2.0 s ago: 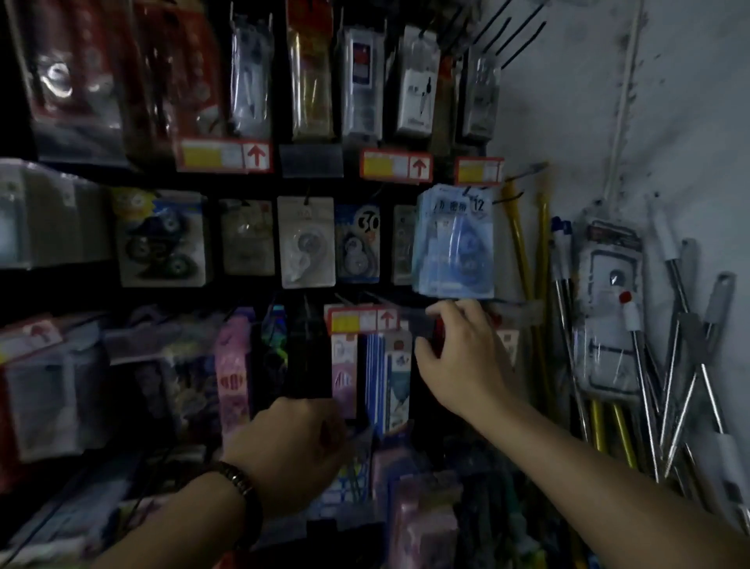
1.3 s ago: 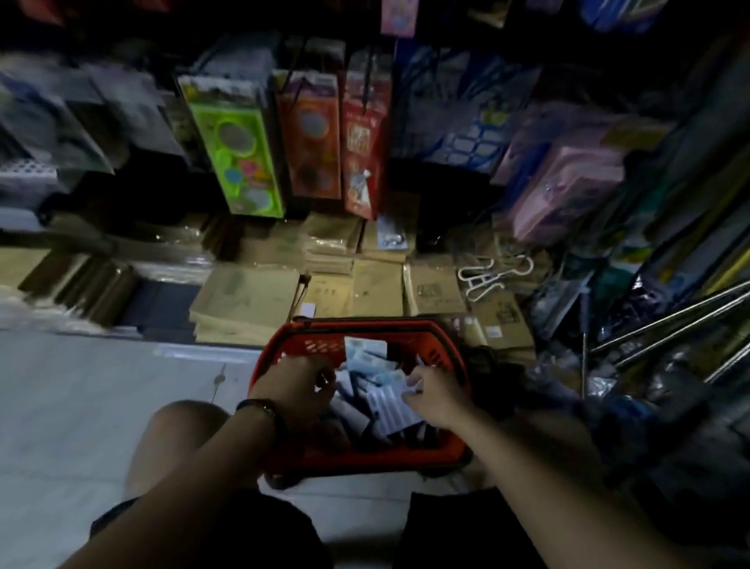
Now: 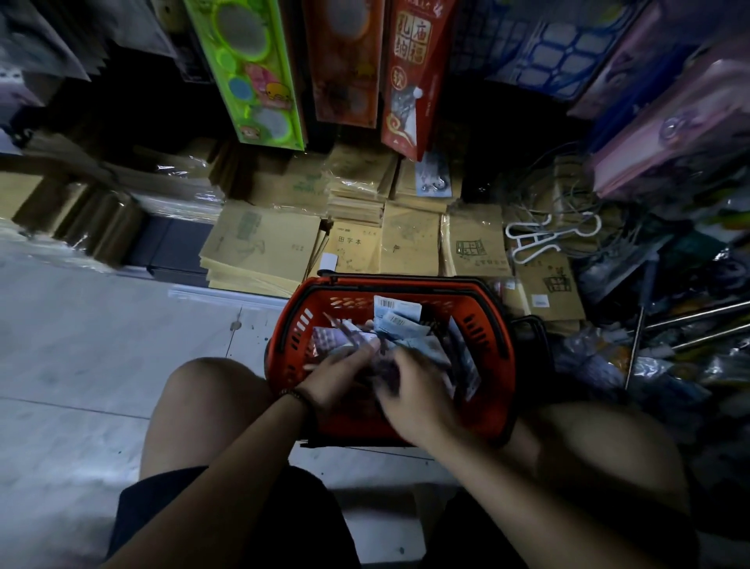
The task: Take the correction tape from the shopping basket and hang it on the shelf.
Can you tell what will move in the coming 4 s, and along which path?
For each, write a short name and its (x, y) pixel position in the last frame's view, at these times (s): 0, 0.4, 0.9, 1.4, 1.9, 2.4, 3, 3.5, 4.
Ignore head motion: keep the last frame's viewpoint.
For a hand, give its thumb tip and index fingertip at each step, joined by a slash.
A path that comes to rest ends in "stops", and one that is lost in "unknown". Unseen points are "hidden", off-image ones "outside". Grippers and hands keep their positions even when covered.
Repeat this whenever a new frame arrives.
purple correction tape pack: (343, 346) (296, 346) (290, 339) (332, 347) (304, 329) (336, 217) outside hidden hidden
purple correction tape pack: hidden (347, 332) (343, 330) (347, 305) (339, 331) (421, 227) hidden hidden hidden
left hand: (382, 342)/(386, 361) (312, 342)/(302, 340) (302, 329)/(298, 333) (341, 333)/(331, 329) (332, 333)/(333, 317) (393, 229)/(383, 218) outside unknown
right hand: (374, 380)/(378, 366) (369, 345)/(375, 344) (375, 332)/(374, 340) (377, 336)/(376, 343) (346, 393)/(350, 382) (410, 281)/(449, 228) unknown

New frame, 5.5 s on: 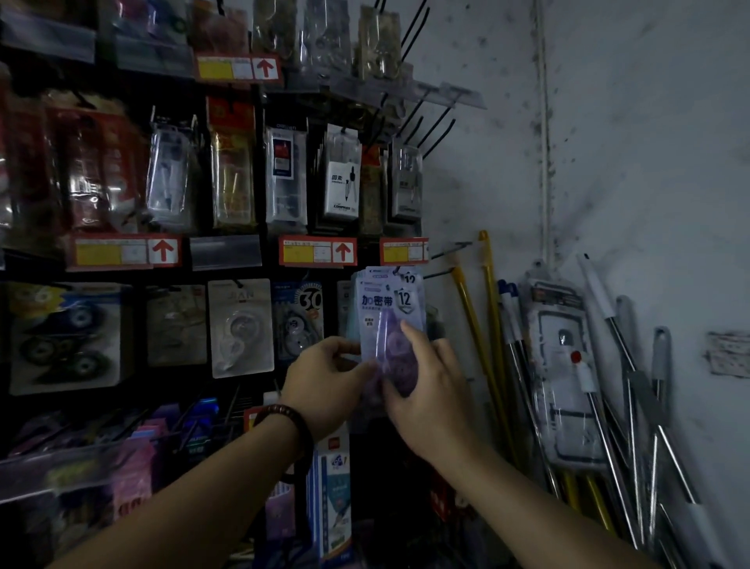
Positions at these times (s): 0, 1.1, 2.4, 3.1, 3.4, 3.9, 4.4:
purple correction tape pack: (393, 346) (397, 323) hidden hidden hidden hidden hidden
left hand: (376, 356)/(369, 351) (340, 411)/(335, 418) unknown
right hand: (379, 375)/(408, 319) (393, 353)/(406, 303) outside unknown

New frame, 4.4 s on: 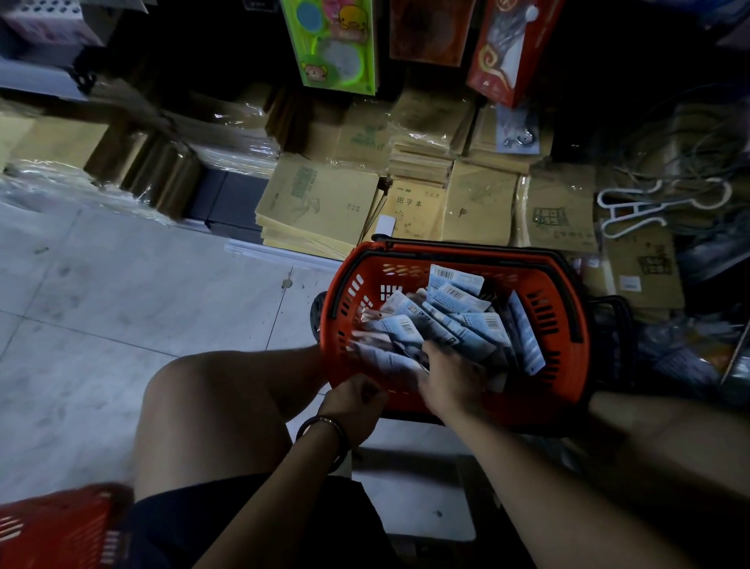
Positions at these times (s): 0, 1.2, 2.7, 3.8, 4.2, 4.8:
left hand: (386, 391)/(381, 393) (497, 225)/(495, 230) unknown
right hand: (418, 367)/(421, 355) (515, 315)/(569, 215) unknown

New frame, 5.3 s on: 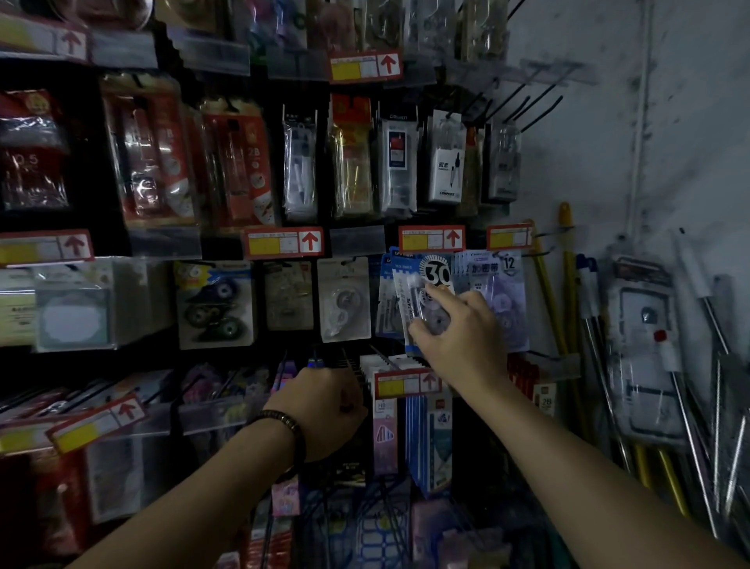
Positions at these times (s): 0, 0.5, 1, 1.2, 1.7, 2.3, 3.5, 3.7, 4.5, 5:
blue '30' correction tape pack: hidden hidden hidden hidden hidden hidden outside outside (342, 567) (440, 355)
cream-white correction tape pack: hidden hidden hidden hidden hidden hidden outside outside outside (316, 427)
left hand: (363, 404)/(354, 405) (353, 442)/(341, 446) outside outside outside outside outside outside outside (316, 427)/(317, 412)
right hand: (417, 317)/(432, 281) (409, 340)/(419, 321) outside outside outside outside outside outside outside/(355, 547) (429, 388)/(446, 344)

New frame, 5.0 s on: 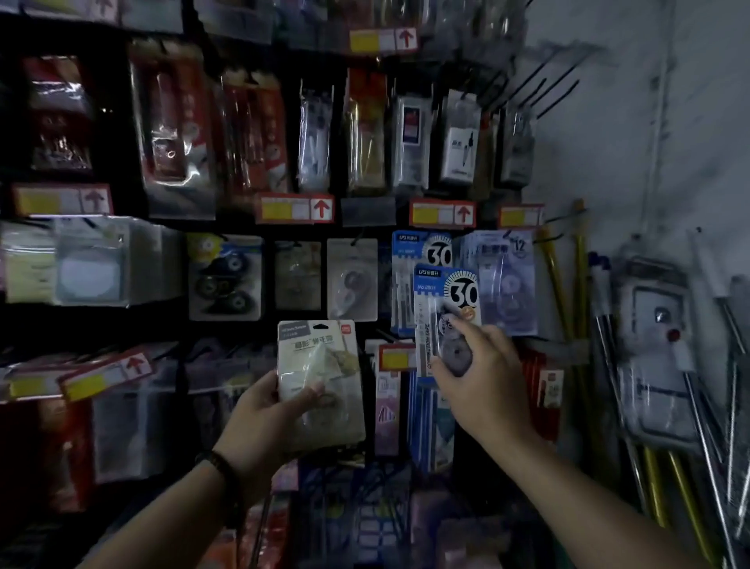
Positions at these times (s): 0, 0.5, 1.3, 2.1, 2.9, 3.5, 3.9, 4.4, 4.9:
blue '30' correction tape pack: (446, 325) (436, 282) (422, 282) stops
cream-white correction tape pack: (320, 382) (329, 368) (341, 328) (279, 288) (282, 276) stops
left hand: (319, 387)/(321, 375) (328, 372)/(329, 357) (339, 341)/(339, 323) (247, 350)/(235, 332) (226, 402)/(226, 398) outside outside outside outside
right hand: (434, 358)/(453, 316) (426, 310)/(443, 271) (356, 334)/(369, 302) (263, 341)/(276, 269) (273, 314)/(276, 257) (273, 372)/(281, 342) outside outside outside

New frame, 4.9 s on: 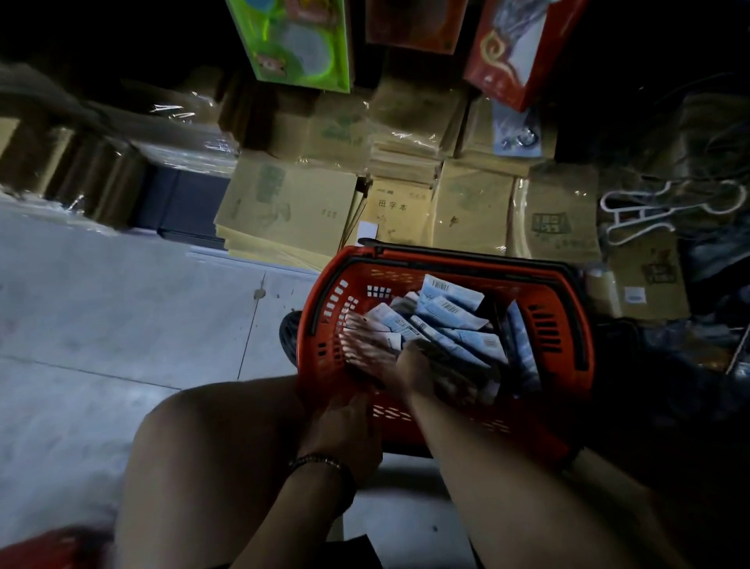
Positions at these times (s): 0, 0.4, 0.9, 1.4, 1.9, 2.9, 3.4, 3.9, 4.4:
yellow-blue '96' correction tape multipack: hidden hidden (374, 357) (421, 346) (530, 396) hidden hidden hidden hidden
cream-white correction tape pack: hidden hidden hidden (355, 344) (391, 328) hidden hidden hidden hidden
left hand: (374, 416)/(378, 399) (381, 411)/(373, 413) (369, 357)/(361, 368) (415, 337)/(423, 325) (520, 385)/(491, 334) unknown
right hand: (381, 355)/(391, 355) (366, 346)/(380, 367) (393, 357)/(388, 350) (439, 418)/(438, 404) (546, 472)/(551, 318) unknown

